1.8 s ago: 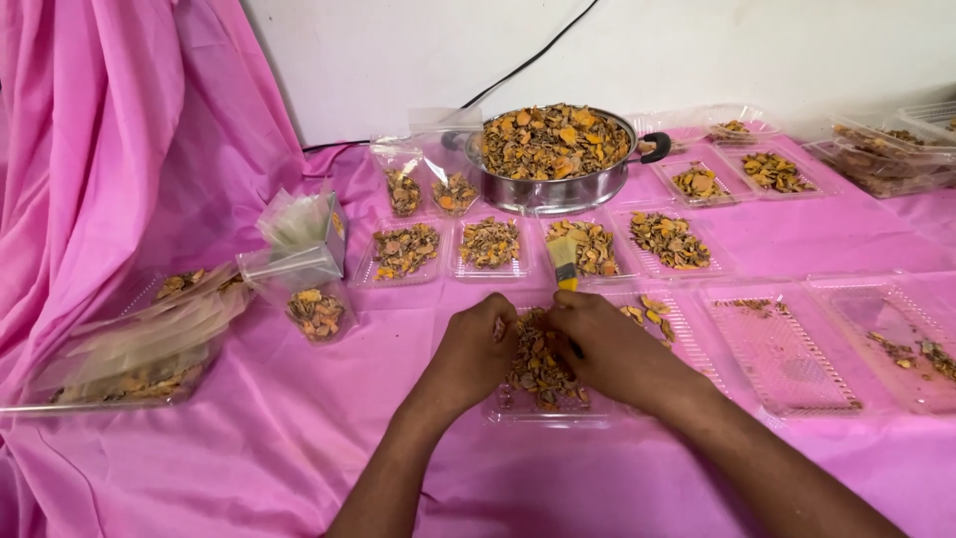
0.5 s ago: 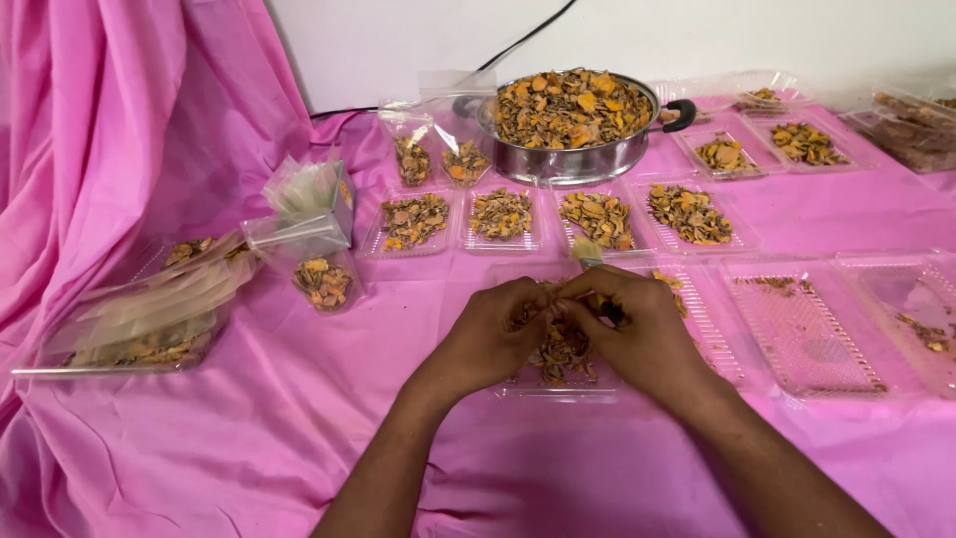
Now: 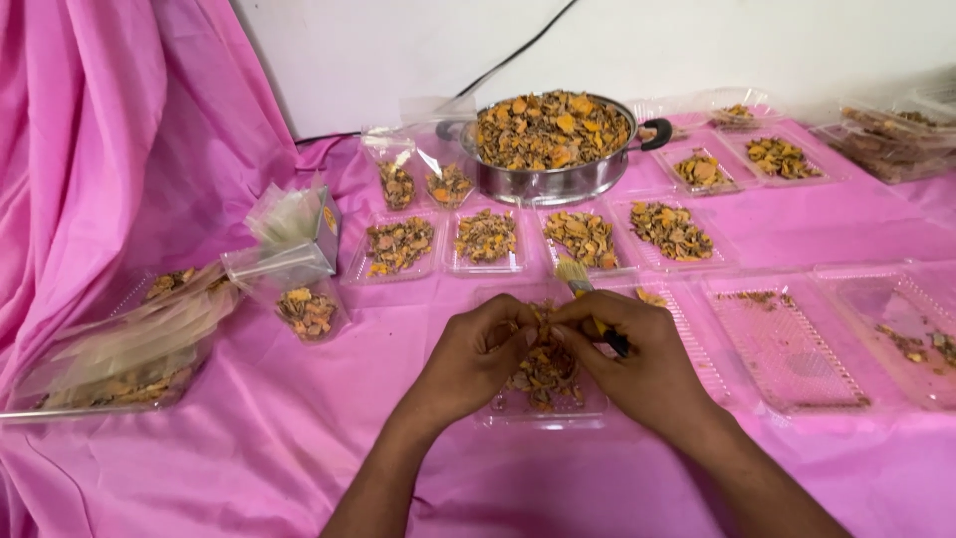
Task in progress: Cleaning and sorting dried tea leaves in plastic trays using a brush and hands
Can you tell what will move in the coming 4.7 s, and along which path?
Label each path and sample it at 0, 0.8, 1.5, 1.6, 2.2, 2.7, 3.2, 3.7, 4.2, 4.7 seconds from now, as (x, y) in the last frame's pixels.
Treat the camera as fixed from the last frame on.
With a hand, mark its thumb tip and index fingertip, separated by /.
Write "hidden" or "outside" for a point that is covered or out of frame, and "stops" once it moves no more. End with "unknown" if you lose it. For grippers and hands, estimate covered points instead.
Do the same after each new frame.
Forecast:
paintbrush with yellow and black handle: (592, 306) (577, 302) (566, 317) (584, 304) (585, 354) (572, 375) (553, 306) (578, 330) (581, 333) (636, 366)
left hand: (527, 337)/(540, 323) (532, 335)/(535, 343) (525, 341)/(529, 339) (515, 338)/(507, 339) (500, 320)/(491, 325) (500, 321)/(495, 324) (533, 345)/(527, 352) (544, 344)/(551, 351) (538, 361)/(539, 357) (516, 347)/(532, 333)
right hand: (555, 329)/(546, 320) (549, 341)/(541, 324) (542, 349)/(533, 319) (575, 327)/(552, 290) (612, 392)/(594, 363) (591, 398)/(571, 391) (550, 352)/(541, 341) (558, 349)/(553, 350) (558, 349)/(552, 336) (666, 388)/(626, 351)

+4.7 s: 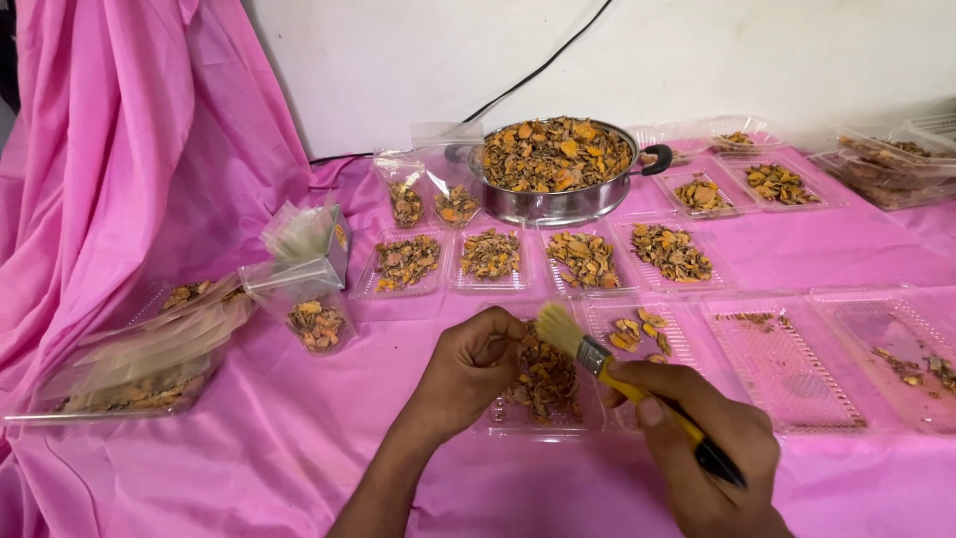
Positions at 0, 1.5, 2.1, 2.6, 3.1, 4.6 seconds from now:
paintbrush with yellow and black handle: (624, 383) (652, 300) (568, 299) (565, 283) (568, 310) (571, 319)
left hand: (513, 363)/(528, 350) (493, 347)/(502, 350) (489, 357)/(495, 353) (493, 355)/(499, 353) (494, 353)/(500, 350) (495, 335)/(506, 337)
right hand: (652, 404)/(616, 368) (659, 322)/(633, 307) (552, 366)/(551, 362) (546, 351)/(539, 346) (557, 381)/(552, 379) (538, 384)/(522, 374)

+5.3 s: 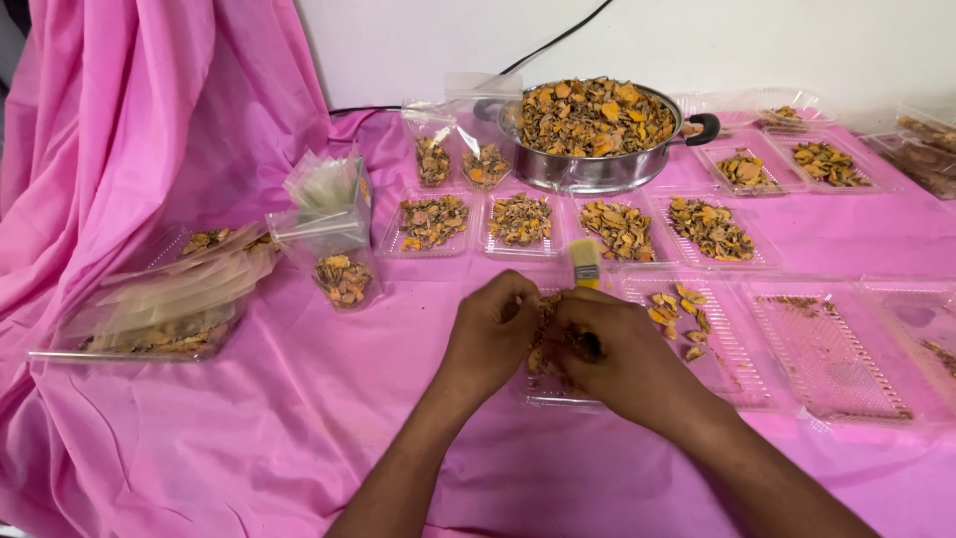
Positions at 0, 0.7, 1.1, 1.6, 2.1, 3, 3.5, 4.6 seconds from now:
paintbrush with yellow and black handle: (587, 288) (577, 298) (622, 295) (638, 289) (624, 296) (608, 353) (624, 345) (604, 301)
left hand: (529, 304)/(541, 308) (528, 300)/(538, 306) (543, 321)/(557, 316) (563, 317)/(567, 330) (554, 319)/(549, 332) (536, 319)/(524, 329) (542, 308)/(524, 325) (565, 323)/(578, 324)
right hand: (558, 362)/(553, 342) (556, 367)/(542, 349) (581, 340)/(580, 330) (585, 341)/(582, 334) (578, 347)/(571, 342) (628, 387)/(603, 359) (648, 400)/(619, 358) (585, 320)/(579, 307)

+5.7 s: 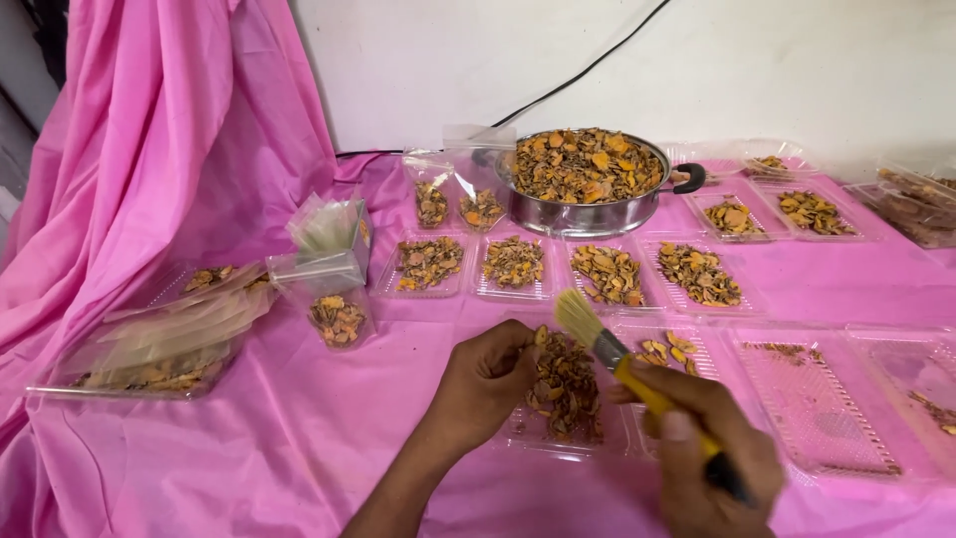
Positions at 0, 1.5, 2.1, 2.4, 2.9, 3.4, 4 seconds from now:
paintbrush with yellow and black handle: (639, 384) (694, 313) (587, 332) (616, 339) (624, 357) (627, 403) (633, 412)
left hand: (536, 349)/(535, 368) (517, 367)/(526, 365) (517, 364)/(526, 365) (555, 372)/(567, 379) (538, 370)/(527, 377) (534, 358)/(529, 369) (536, 356)/(529, 371)
right hand: (673, 417)/(644, 370) (666, 323)/(669, 317) (572, 394)/(557, 401) (574, 366)/(572, 363) (644, 379)/(623, 320) (656, 442)/(628, 395) (667, 461)/(635, 405)

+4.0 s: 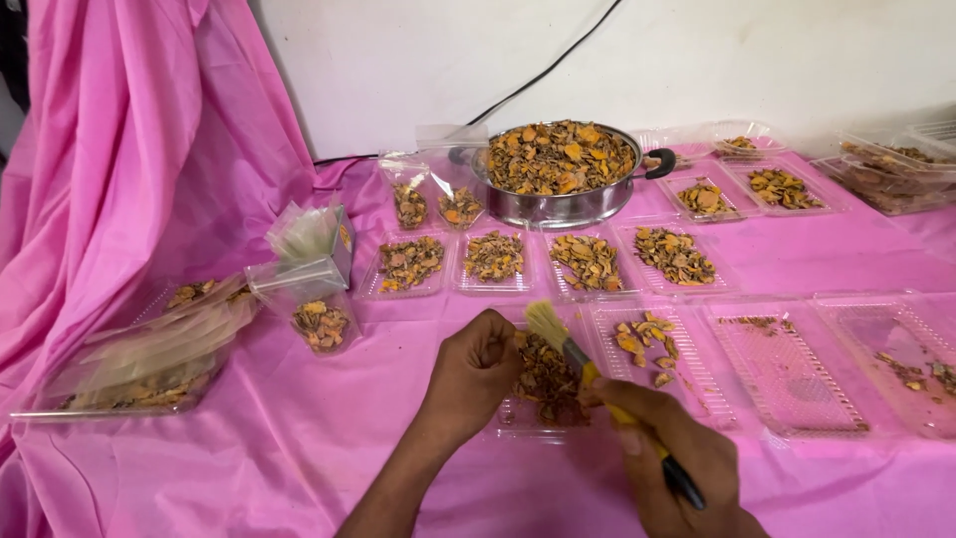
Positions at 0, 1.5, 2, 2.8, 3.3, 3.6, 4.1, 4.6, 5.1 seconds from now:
paintbrush with yellow and black handle: (602, 392) (573, 335) (589, 410) (651, 300) (530, 299) (548, 296) (582, 322) (581, 327) (622, 348)
left hand: (514, 346)/(507, 361) (519, 384)/(512, 376) (514, 364)/(510, 366) (491, 360)/(501, 359) (490, 356)/(497, 357) (493, 355)/(500, 357) (522, 363)/(529, 357) (518, 361)/(528, 362) (506, 345)/(520, 348)
right hand: (635, 435)/(605, 385) (565, 353)/(556, 337) (593, 429)/(573, 401) (637, 315)/(626, 321) (542, 365)/(513, 352) (529, 349)/(512, 339) (549, 353)/(529, 333) (543, 364)/(530, 345) (652, 373)/(616, 326)

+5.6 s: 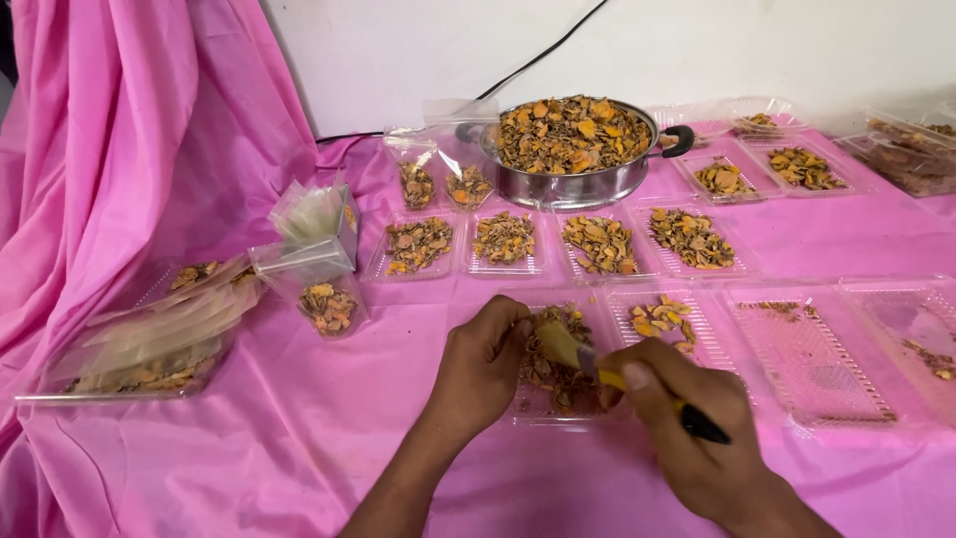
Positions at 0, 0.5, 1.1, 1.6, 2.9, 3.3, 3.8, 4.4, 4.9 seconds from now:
paintbrush with yellow and black handle: (621, 378) (595, 377) (599, 376) (605, 313) (565, 327) (592, 400) (596, 385) (633, 315) (662, 261)
left hand: (523, 324)/(528, 339) (525, 323)/(516, 346) (524, 322)/(521, 339) (527, 330)/(515, 348) (531, 355)/(527, 364) (518, 335)/(509, 343) (516, 343)/(521, 344) (524, 336)/(527, 342) (504, 329)/(511, 320)
right hand: (634, 371)/(599, 368) (602, 389)/(577, 368) (610, 394)/(583, 379) (590, 348)/(567, 323) (543, 338)/(537, 350) (595, 410)/(572, 393) (597, 397)/(568, 376) (616, 313)/(594, 295) (623, 280)/(625, 285)

